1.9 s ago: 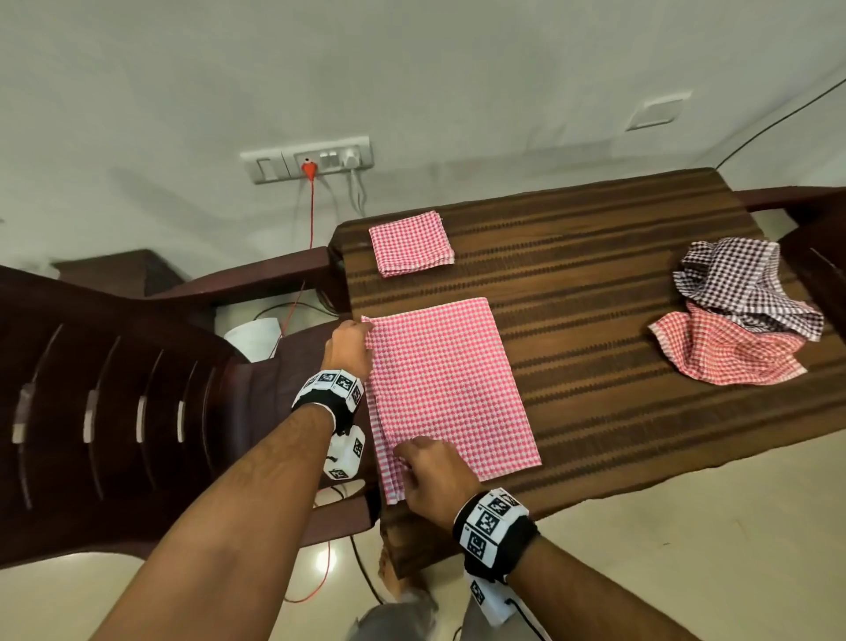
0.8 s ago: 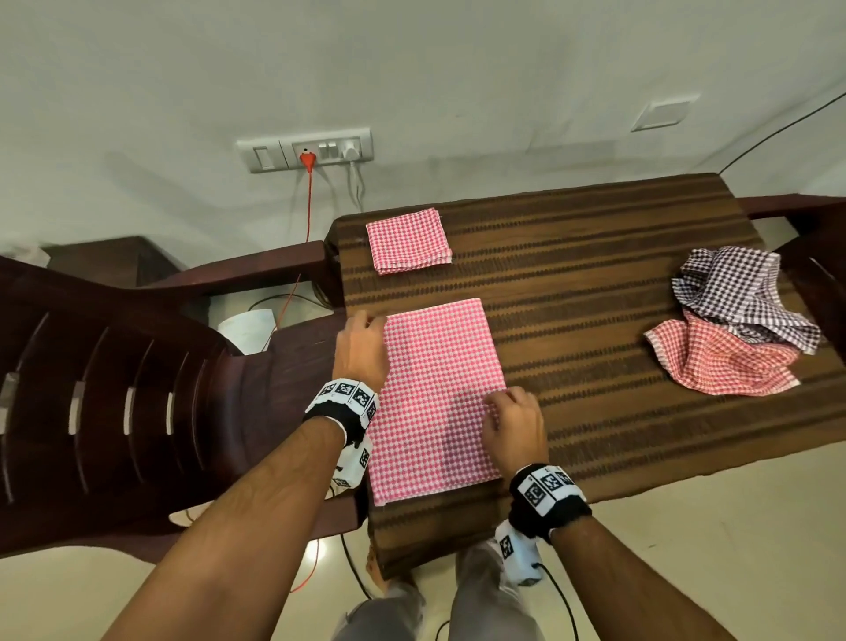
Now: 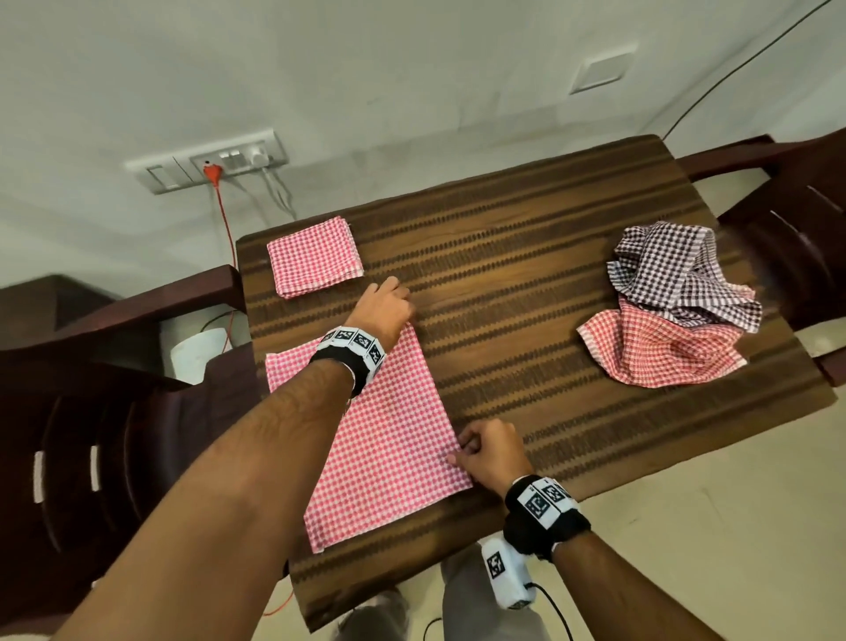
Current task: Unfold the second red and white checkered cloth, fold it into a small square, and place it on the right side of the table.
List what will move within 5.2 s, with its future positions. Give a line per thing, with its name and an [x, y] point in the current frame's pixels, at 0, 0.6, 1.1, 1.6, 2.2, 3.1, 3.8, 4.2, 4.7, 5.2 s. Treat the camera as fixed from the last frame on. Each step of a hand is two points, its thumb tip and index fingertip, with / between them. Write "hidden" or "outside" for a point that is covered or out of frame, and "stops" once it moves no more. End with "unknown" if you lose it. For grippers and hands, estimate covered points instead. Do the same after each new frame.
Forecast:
pink-red and white checkered cloth: [378, 430] [437, 408] [433, 405] [432, 413] [427, 406] [427, 407] [417, 391] [412, 358] [407, 346] [408, 345]
left hand: [396, 316]/[407, 316] [472, 312]/[480, 295] [453, 328]/[468, 296] [442, 357]/[458, 319] [367, 532]/[375, 510] [363, 528]/[377, 510] [359, 473]/[358, 467] [333, 361]/[332, 361] [331, 329]/[329, 332] [348, 356]/[324, 342]
right hand: [446, 460]/[456, 451] [491, 379]/[503, 343] [488, 428]/[482, 373] [532, 496]/[521, 460] [519, 459]/[527, 446] [530, 470]/[515, 457] [515, 423]/[513, 414] [479, 322]/[480, 325] [460, 295]/[462, 293] [467, 317]/[472, 300]

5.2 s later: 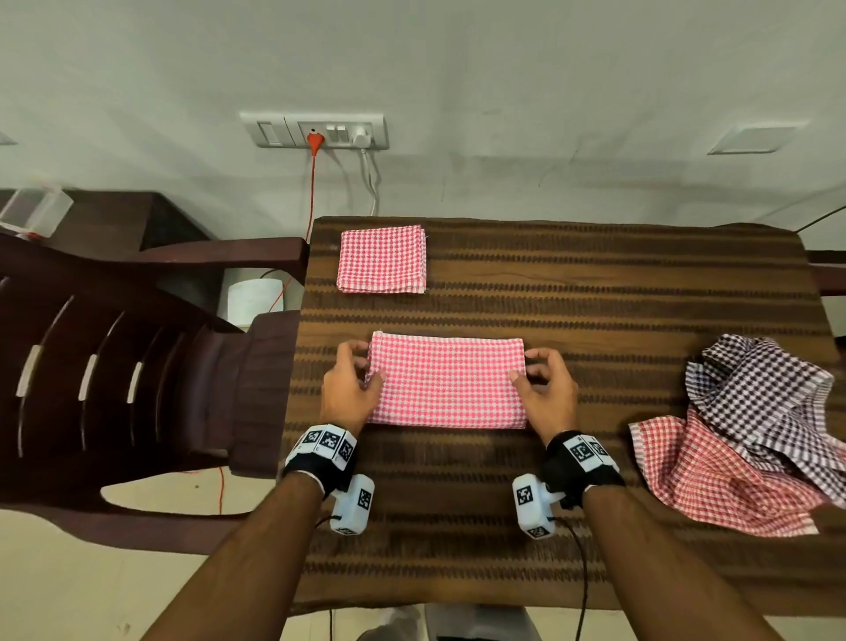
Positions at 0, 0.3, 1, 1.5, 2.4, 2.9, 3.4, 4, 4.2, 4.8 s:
pink-red and white checkered cloth: [446, 381] [446, 382] [444, 376] [444, 386] [436, 384] [480, 379] [490, 386] [493, 384] [486, 386] [492, 379]
left hand: [384, 371]/[365, 349] [390, 402]/[366, 361] [431, 424]/[426, 381] [416, 411]/[402, 375] [391, 381]/[381, 371] [481, 385]/[469, 357] [478, 396]/[478, 358] [492, 409]/[478, 360] [472, 397]/[448, 350] [455, 389]/[437, 391]
right hand: [515, 373]/[526, 357] [505, 423]/[534, 360] [423, 441]/[440, 388] [455, 421]/[486, 376] [432, 401]/[449, 358] [495, 362]/[480, 363] [513, 393]/[521, 379] [508, 388]/[526, 380] [505, 392]/[520, 386] [503, 384]/[511, 374]

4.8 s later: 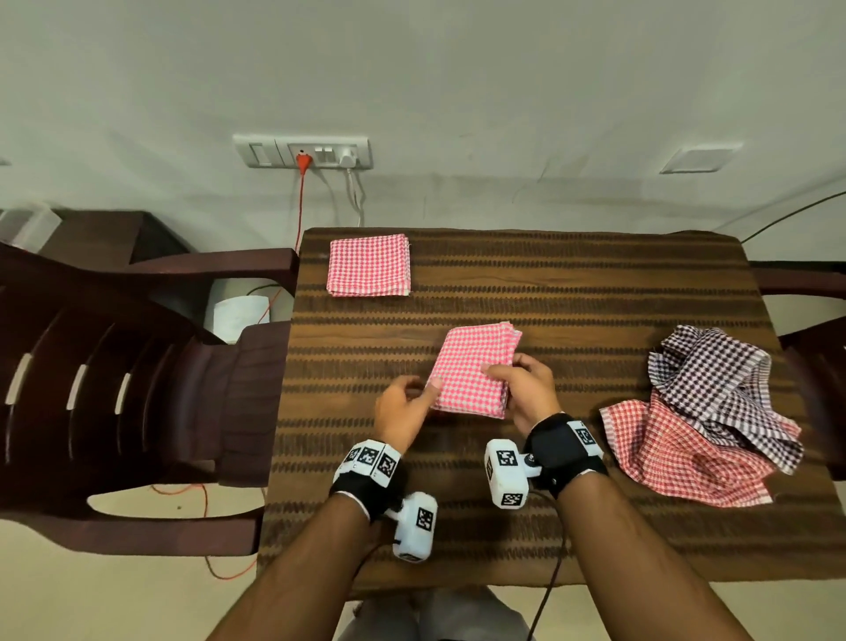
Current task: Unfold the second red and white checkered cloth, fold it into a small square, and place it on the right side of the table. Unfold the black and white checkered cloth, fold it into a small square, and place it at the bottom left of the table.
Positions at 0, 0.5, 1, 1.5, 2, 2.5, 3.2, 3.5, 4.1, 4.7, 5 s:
pink-red and white checkered cloth: [473, 369] [519, 362] [666, 298] [707, 272] [692, 268] stops
black and white checkered cloth: [718, 387] [718, 387] [718, 387] [718, 387] [718, 387] [728, 386] [742, 379] [614, 333] [463, 370] [462, 345] [435, 408]
left hand: [440, 379]/[423, 384] [495, 384]/[485, 353] [635, 314]/[603, 284] [681, 297]/[651, 265] [671, 288]/[644, 266] [734, 349]/[703, 325] [732, 325]/[731, 311] [514, 283]/[537, 259] [248, 277]/[256, 269] [195, 322]/[197, 310] [252, 457]/[253, 453]
right hand: [484, 373]/[491, 364] [557, 374]/[559, 361] [705, 319]/[693, 312] [742, 297]/[740, 286] [718, 289]/[721, 279] [753, 357]/[735, 328] [800, 340]/[788, 314] [726, 349]/[718, 322] [690, 320]/[688, 306] [732, 335]/[734, 319] [659, 442]/[651, 432]

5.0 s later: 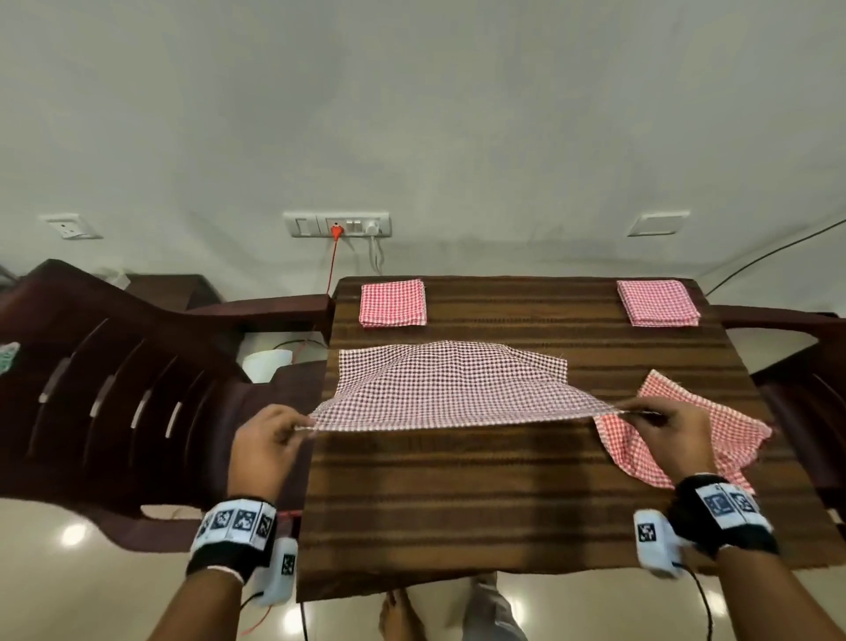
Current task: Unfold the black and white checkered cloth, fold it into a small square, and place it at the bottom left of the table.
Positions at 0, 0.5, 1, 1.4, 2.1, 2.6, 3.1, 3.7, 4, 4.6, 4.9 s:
black and white checkered cloth: [452, 389] [451, 431] [452, 443] [450, 427] [448, 443] [446, 448] [448, 443] [450, 442] [451, 440] [472, 454] [473, 458]
left hand: [307, 432]/[310, 425] [311, 516]/[316, 508] [353, 500]/[334, 495] [431, 454]/[418, 417] [386, 432]/[369, 403] [428, 402]/[415, 369] [400, 416]/[381, 379] [373, 504]/[360, 464] [420, 464]/[407, 434] [548, 387]/[575, 374] [568, 389]/[585, 377]
right hand: [632, 415]/[623, 404] [606, 511]/[591, 504] [580, 503]/[573, 481] [434, 459]/[456, 426] [543, 425]/[566, 408] [430, 403]/[446, 376] [523, 409]/[546, 384] [546, 500]/[562, 464] [590, 518]/[598, 493] [605, 518]/[601, 501] [605, 510]/[596, 495]

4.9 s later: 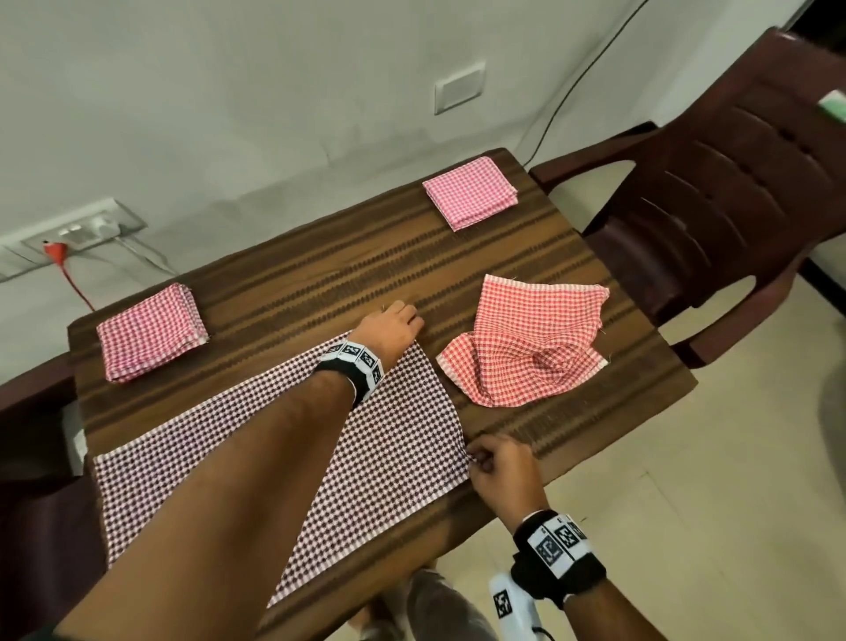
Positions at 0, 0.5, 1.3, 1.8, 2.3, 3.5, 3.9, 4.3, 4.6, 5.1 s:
black and white checkered cloth: [328, 473] [299, 491] [218, 508] [185, 529] [188, 528] [210, 533] [213, 527] [216, 522] [211, 531] [198, 523]
left hand: [402, 343]/[418, 319] [358, 338]/[368, 330] [137, 463]/[152, 439] [90, 498]/[108, 470] [89, 499]/[105, 475] [207, 463]/[218, 404] [246, 452]/[238, 397] [248, 452]/[238, 397] [234, 477]/[220, 422] outside
right hand: [474, 465]/[462, 452] [443, 473]/[432, 460] [194, 615]/[190, 605] outside outside [230, 483]/[239, 425] [250, 516]/[263, 451] [319, 640]/[321, 559] [326, 603]/[322, 566] [334, 572]/[323, 560]

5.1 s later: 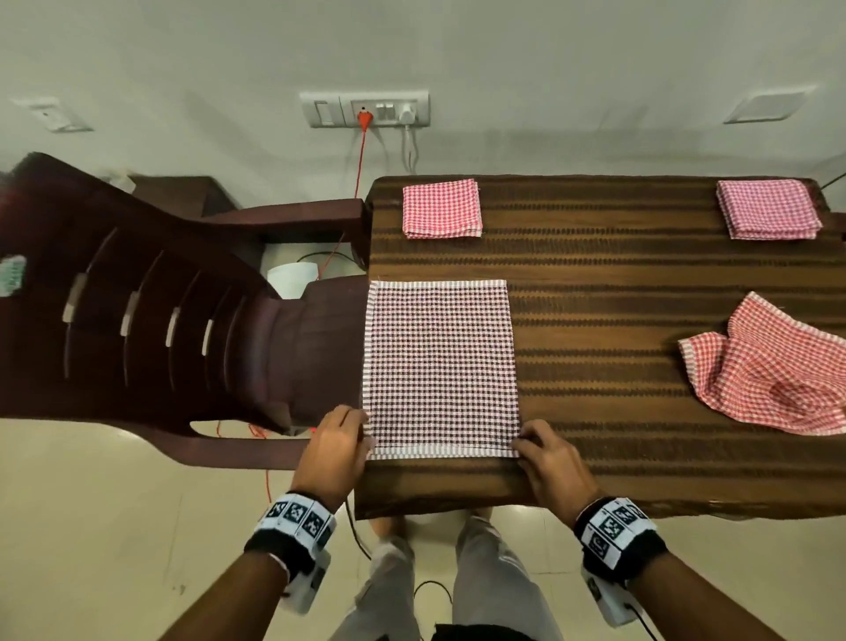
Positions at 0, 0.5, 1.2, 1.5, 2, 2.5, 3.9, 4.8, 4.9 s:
black and white checkered cloth: [440, 367] [439, 369] [441, 370] [439, 367] [438, 334] [439, 319] stops
left hand: [372, 440]/[368, 420] [370, 471]/[377, 455] [367, 493]/[379, 459] [374, 464]/[379, 448] [360, 345]/[368, 336] [375, 287]/[375, 280] [378, 335]/[357, 314] [426, 332]/[423, 288] [427, 322]/[426, 286]
right hand: [522, 462]/[515, 448] [524, 462]/[518, 454] [525, 462]/[518, 451] [524, 444]/[518, 437] [526, 349]/[521, 346] [505, 295]/[498, 277] [507, 340]/[523, 327] [427, 325]/[446, 289] [434, 322]/[453, 288]

